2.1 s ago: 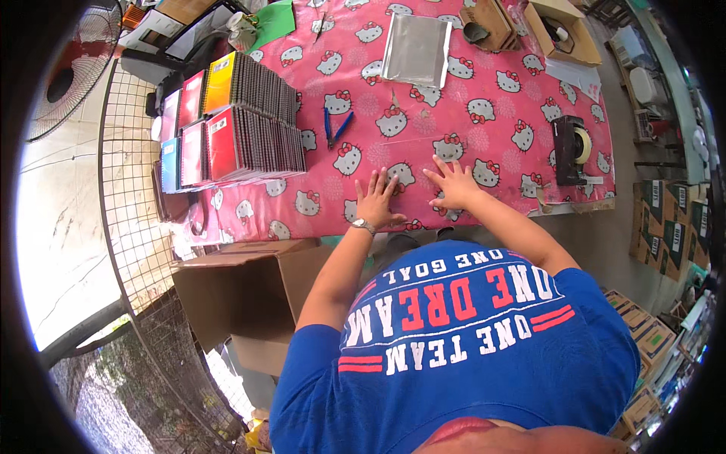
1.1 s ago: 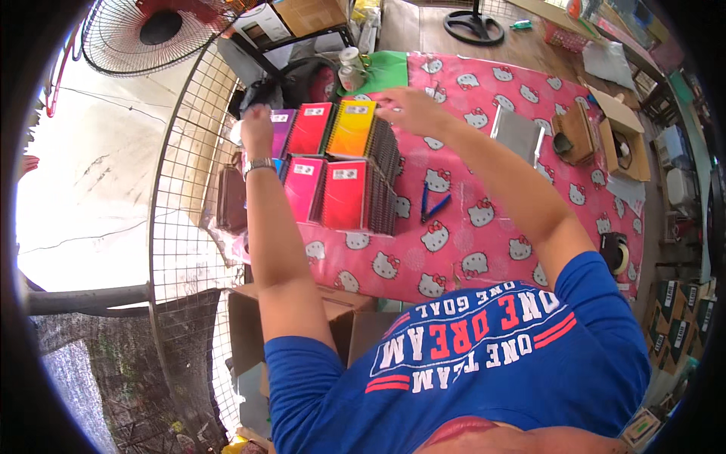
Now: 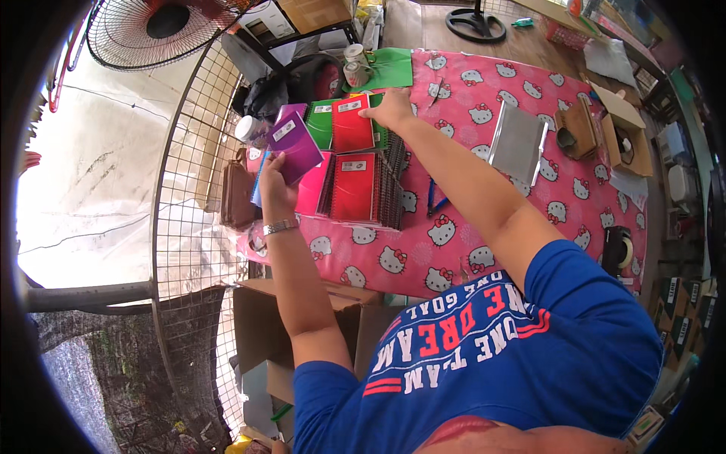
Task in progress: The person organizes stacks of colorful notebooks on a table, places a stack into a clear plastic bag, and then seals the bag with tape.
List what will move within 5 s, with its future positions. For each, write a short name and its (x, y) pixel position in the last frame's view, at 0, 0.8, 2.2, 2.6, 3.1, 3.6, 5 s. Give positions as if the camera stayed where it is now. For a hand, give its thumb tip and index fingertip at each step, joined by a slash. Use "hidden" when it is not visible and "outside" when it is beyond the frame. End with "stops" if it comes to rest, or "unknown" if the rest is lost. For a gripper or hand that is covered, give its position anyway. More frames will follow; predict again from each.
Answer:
bunch of colorful spiral notebooks: (293, 148) (332, 244) (330, 243) (331, 252) (334, 252) (347, 266) (422, 240)
blue spiral notebook: (287, 182) (287, 182) (287, 182) (287, 182) (287, 182) (287, 182) (404, 239)
left hand: (278, 154)/(279, 148) (321, 250)/(319, 237) (314, 260)/(317, 236) (312, 276)/(313, 237) (332, 262)/(330, 243) (309, 279)/(330, 248) (411, 250)/(417, 236)
right hand: (360, 112)/(381, 92) (364, 182)/(377, 154) (337, 158)/(332, 144) (329, 197)/(316, 178) (334, 160)/(337, 144) (273, 241)/(262, 230) (426, 240)/(433, 192)

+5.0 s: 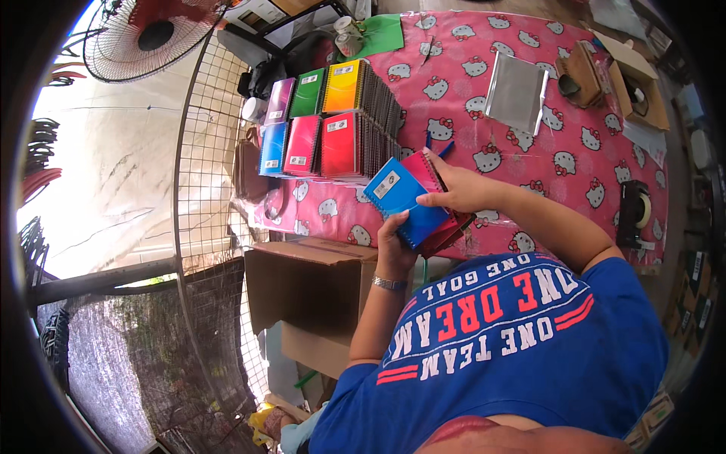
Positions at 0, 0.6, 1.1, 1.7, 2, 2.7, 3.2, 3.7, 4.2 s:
bunch of colorful spiral notebooks: (417, 202) (385, 209) (394, 214) (415, 224) (414, 220) (416, 222) (414, 220) (405, 219) (416, 221)
blue spiral notebook: (405, 202) (368, 218) (377, 213) (407, 224) (409, 220) (492, 202) (473, 201) (450, 205) (424, 226)
left hand: (405, 214)/(415, 198) (390, 219)/(383, 207) (380, 214)/(388, 204) (410, 229)/(403, 219) (411, 231)/(399, 220) (430, 247)/(417, 232) (425, 232)/(413, 221) (444, 206)/(439, 199) (418, 232)/(415, 225)
right hand: (418, 201)/(429, 146) (399, 219)/(390, 167) (361, 174)/(359, 137) (363, 162)/(365, 129) (418, 212)/(428, 193) (492, 200)/(488, 195) (475, 197)/(472, 193) (459, 194)/(457, 196) (477, 175)/(477, 173)

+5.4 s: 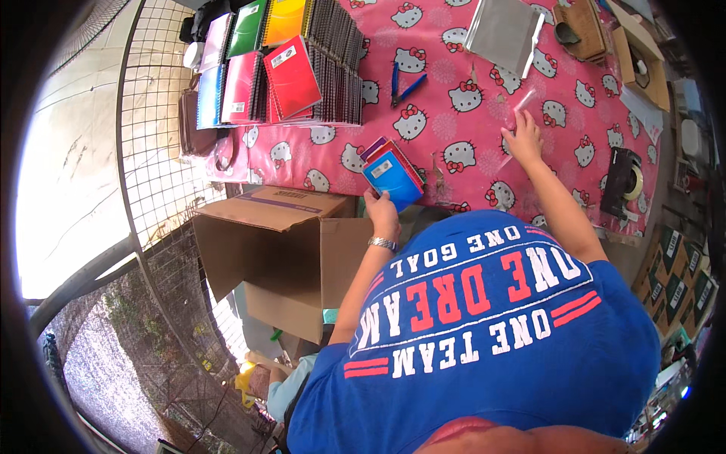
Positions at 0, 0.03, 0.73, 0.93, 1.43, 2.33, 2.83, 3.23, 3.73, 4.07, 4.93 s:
bunch of colorful spiral notebooks: (392, 175) (393, 175) (398, 174) (401, 177) (401, 167) (391, 176) (403, 179) (393, 191) (404, 175) (402, 181) (398, 179)
clear plastic bag: (479, 148) (480, 147) (484, 156) (488, 154) (494, 151) (478, 183) (476, 198) stops
blue spiral notebook: (392, 182) (393, 182) (401, 178) (405, 182) (404, 172) (392, 182) (415, 186) (394, 208) (375, 229) (373, 231) (384, 230)
left hand: (385, 189)/(377, 183) (387, 190)/(379, 185) (399, 186)/(370, 180) (393, 184)/(364, 179) (352, 157)/(349, 151) (391, 180)/(364, 177) (409, 197)/(384, 185) (375, 197)/(373, 188) (357, 232)/(355, 215) (356, 233)/(356, 216) (367, 232)/(365, 215)
right hand: (507, 132)/(520, 112) (503, 130)/(516, 109) (329, 70)/(348, 69) (308, 89)/(338, 87) (524, 130)/(534, 108) (498, 206)/(487, 196) (415, 183)/(426, 159) (390, 178)/(398, 161) (425, 161)/(421, 139) (422, 179)/(422, 168) (411, 178)/(402, 157)

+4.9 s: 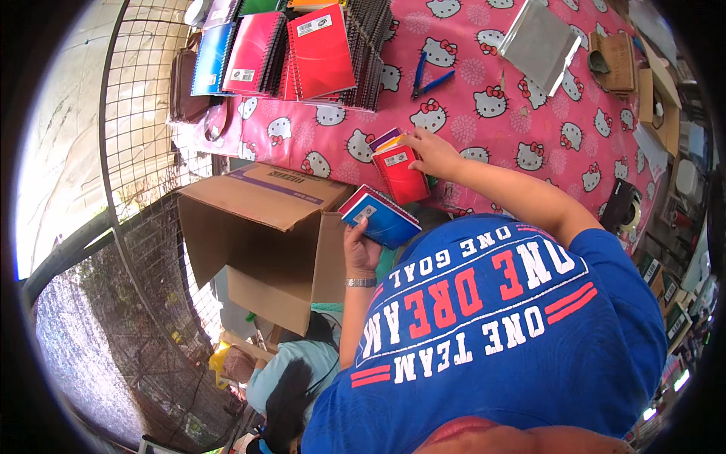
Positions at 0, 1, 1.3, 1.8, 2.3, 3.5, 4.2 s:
bunch of colorful spiral notebooks: (399, 168) (401, 163) (403, 164) (406, 166) (406, 167) (402, 172) (388, 180)
blue spiral notebook: (381, 220) (387, 215) (390, 218) (389, 215) (398, 209) (410, 183) (389, 192)
red spiral notebook: (321, 52) (321, 52) (321, 52) (321, 52) (321, 52) (321, 52) (302, 51)
left hand: (363, 220)/(362, 202) (371, 216)/(367, 203) (375, 219)/(370, 205) (375, 216)/(371, 202) (384, 208)/(381, 196) (399, 170)/(391, 163) (368, 181)/(378, 167)
right hand: (412, 168)/(404, 145) (420, 153)/(431, 144) (420, 159)/(428, 148) (423, 161)/(424, 147) (422, 156)/(425, 143) (414, 168)/(420, 148) (317, 97)/(308, 76)

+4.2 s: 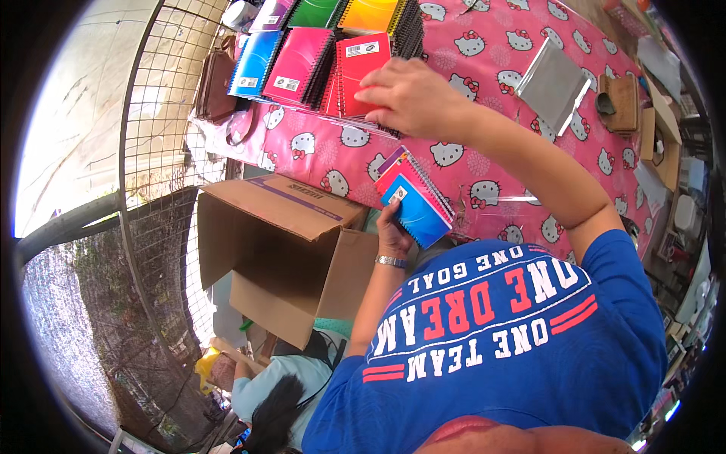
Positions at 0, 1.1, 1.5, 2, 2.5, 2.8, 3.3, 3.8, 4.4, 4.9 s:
bunch of colorful spiral notebooks: (415, 199) (430, 170) (431, 173) (428, 188) (421, 181) (418, 189) (424, 194) (427, 213) (415, 179) (420, 173)
blue spiral notebook: (415, 210) hidden hidden (424, 194) (420, 187) (418, 196) (422, 194) (427, 213) (399, 190) (395, 186)
red spiral notebook: (363, 73) (347, 79) stops
pink spiral notebook: (296, 66) (296, 66) (296, 66) (296, 66) (296, 66) (296, 66) (269, 89) (220, 179) (442, 131) (426, 202)
left hand: (397, 199)/(404, 187) (435, 185)/(414, 153) (431, 183)/(419, 161) (411, 203)/(414, 181) (412, 197)/(404, 175) (415, 198)/(402, 183) (416, 191)/(403, 183) (417, 197)/(404, 190) (391, 193)/(382, 187) (378, 196)/(379, 187)
right hand: (373, 116)/(365, 96) (439, 187)/(435, 149) (441, 182)/(437, 153) (437, 185)/(437, 163) (437, 182)/(434, 153) (427, 183)/(422, 168) (278, 119)/(279, 117) (250, 170)/(238, 164) (467, 142)/(467, 129) (427, 187)/(418, 176)

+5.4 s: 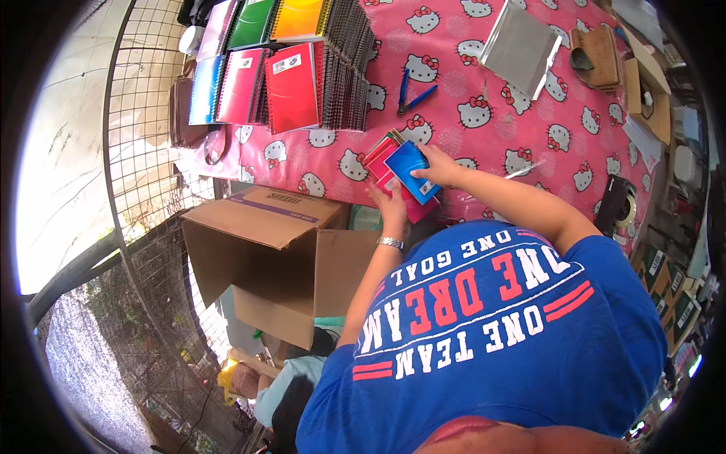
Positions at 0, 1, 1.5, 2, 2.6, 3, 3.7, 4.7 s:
bunch of colorful spiral notebooks: (403, 175) (405, 163) (409, 170) (409, 179) (394, 195) (400, 186) (568, 173) (521, 198)
clear plastic bag: (488, 190) (488, 190) (488, 190) (488, 190) hidden hidden (535, 189) (559, 122)
blue spiral notebook: (413, 173) hidden hidden hidden hidden hidden (575, 179) (525, 207)
left hand: (394, 182)/(369, 181) (414, 177)/(386, 152) (419, 185)/(393, 160) (418, 187)/(395, 166) (415, 192)/(387, 167) (416, 191)/(396, 168) (476, 187)/(489, 161) (473, 107)/(472, 101)
right hand: (410, 173)/(412, 147) (415, 177)/(412, 138) (420, 177)/(413, 145) (423, 175)/(411, 155) (400, 228)/(379, 174) (412, 201)/(392, 167) (596, 167)/(578, 164) (545, 188)/(527, 182)

